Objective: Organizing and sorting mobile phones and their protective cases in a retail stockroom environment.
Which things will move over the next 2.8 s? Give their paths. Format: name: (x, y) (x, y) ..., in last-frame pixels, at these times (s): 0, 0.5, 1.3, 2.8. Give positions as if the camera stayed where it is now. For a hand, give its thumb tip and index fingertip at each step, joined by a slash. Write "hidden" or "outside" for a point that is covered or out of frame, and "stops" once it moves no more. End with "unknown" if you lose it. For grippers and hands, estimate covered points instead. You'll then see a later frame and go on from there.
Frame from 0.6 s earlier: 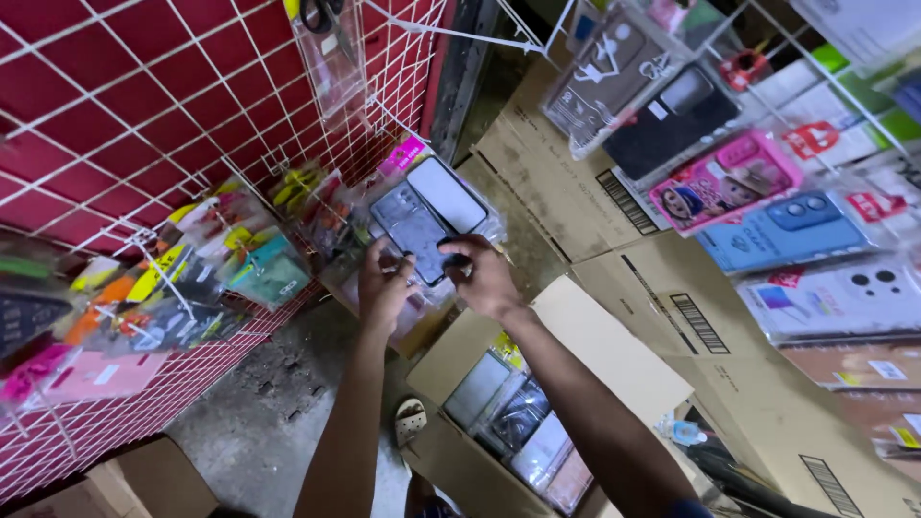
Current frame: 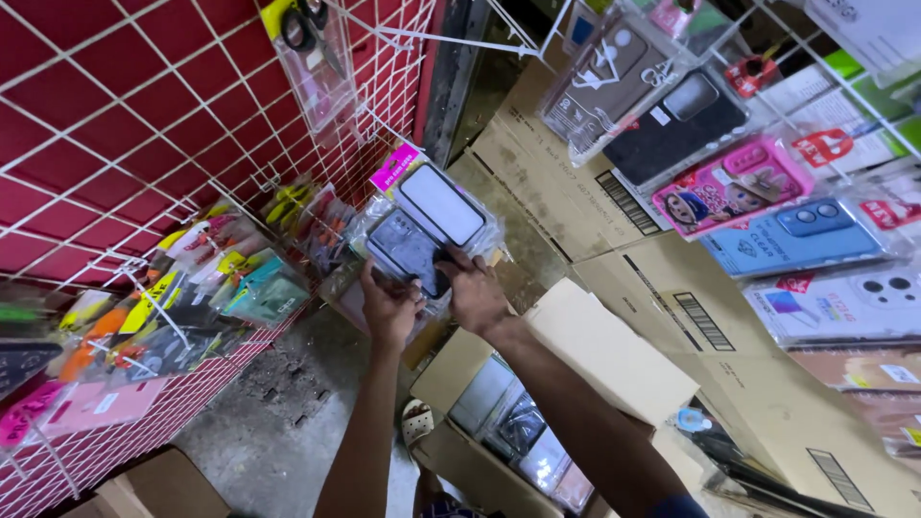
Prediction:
black phone case in clear wrap: (518, 424) (518, 424) (529, 429) (530, 502)
left hand: (418, 286)/(376, 261) (439, 344)/(410, 317) (523, 486)/(516, 462) outside/(523, 517)
right hand: (460, 299)/(439, 267) (540, 339)/(528, 317) (540, 478)/(533, 467) outside

